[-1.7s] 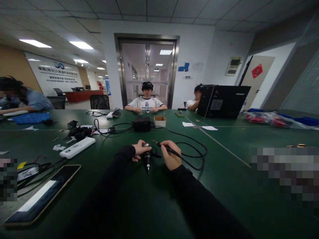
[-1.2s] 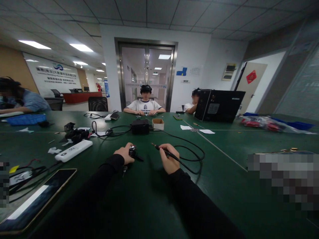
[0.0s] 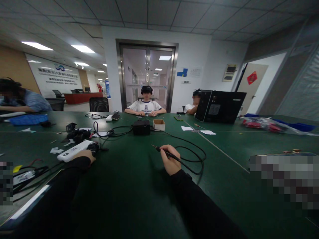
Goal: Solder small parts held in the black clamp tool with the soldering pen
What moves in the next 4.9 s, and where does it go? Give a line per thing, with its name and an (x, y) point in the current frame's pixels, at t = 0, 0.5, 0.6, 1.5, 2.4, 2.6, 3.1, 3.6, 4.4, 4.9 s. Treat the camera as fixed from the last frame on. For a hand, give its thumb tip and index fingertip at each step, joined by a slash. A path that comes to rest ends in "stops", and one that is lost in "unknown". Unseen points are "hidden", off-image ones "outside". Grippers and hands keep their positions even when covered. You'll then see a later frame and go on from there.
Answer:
black clamp tool with metal tip: (93, 150) (119, 150) (127, 152) (146, 155) (149, 159) stops
left hand: (95, 159)/(92, 159) (119, 160)/(115, 160) (126, 161)/(122, 161) (148, 167)/(144, 163) (143, 153)/(141, 164) (143, 146)/(143, 151) (148, 145)/(144, 144) unknown

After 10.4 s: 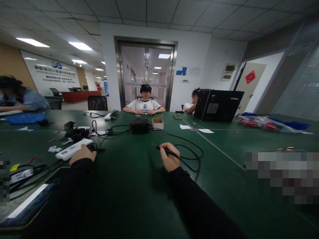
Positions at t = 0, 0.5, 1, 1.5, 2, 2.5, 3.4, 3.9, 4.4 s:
black clamp tool with metal tip: hidden (91, 149) (106, 149) (137, 154) (145, 156) (149, 155) stops

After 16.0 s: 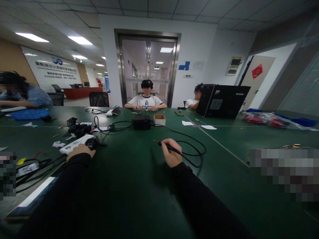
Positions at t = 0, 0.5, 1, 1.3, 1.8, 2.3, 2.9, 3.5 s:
black clamp tool with metal tip: hidden (96, 145) (128, 147) (140, 150) (150, 153) stops

